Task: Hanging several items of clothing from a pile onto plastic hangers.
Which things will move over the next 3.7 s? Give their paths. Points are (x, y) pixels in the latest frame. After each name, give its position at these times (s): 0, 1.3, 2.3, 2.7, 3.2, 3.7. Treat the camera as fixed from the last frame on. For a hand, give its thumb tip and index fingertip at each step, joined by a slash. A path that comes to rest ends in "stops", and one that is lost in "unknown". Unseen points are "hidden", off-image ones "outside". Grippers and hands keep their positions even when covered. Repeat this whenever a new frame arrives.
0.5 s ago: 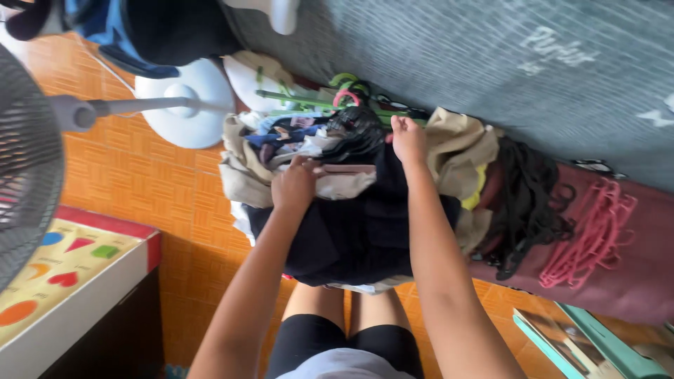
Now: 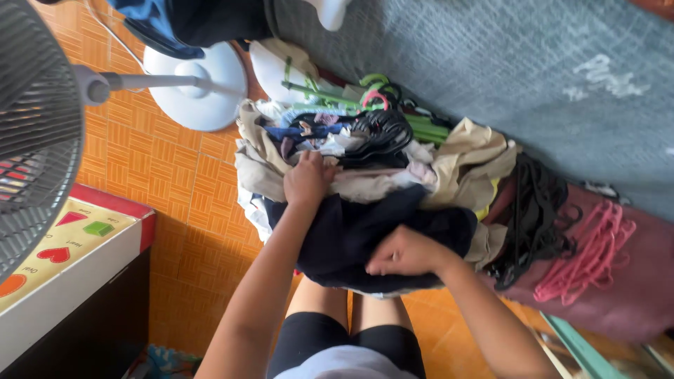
dark navy garment: (358, 237) (362, 239) (352, 228) (361, 230) (384, 232) (383, 220)
black plastic hanger: hidden (490, 125) (461, 124) (491, 160) (593, 203) (519, 229)
left hand: (333, 169)/(320, 163) (416, 241)/(411, 235) (394, 226)/(388, 218) (394, 216)/(391, 199) (381, 209)/(386, 190) (375, 216)/(389, 217)
right hand: (378, 250)/(378, 243) (515, 147)/(499, 149) (468, 159)/(462, 147) (480, 183)/(478, 171) (658, 246)/(650, 223) (577, 261)/(556, 262)

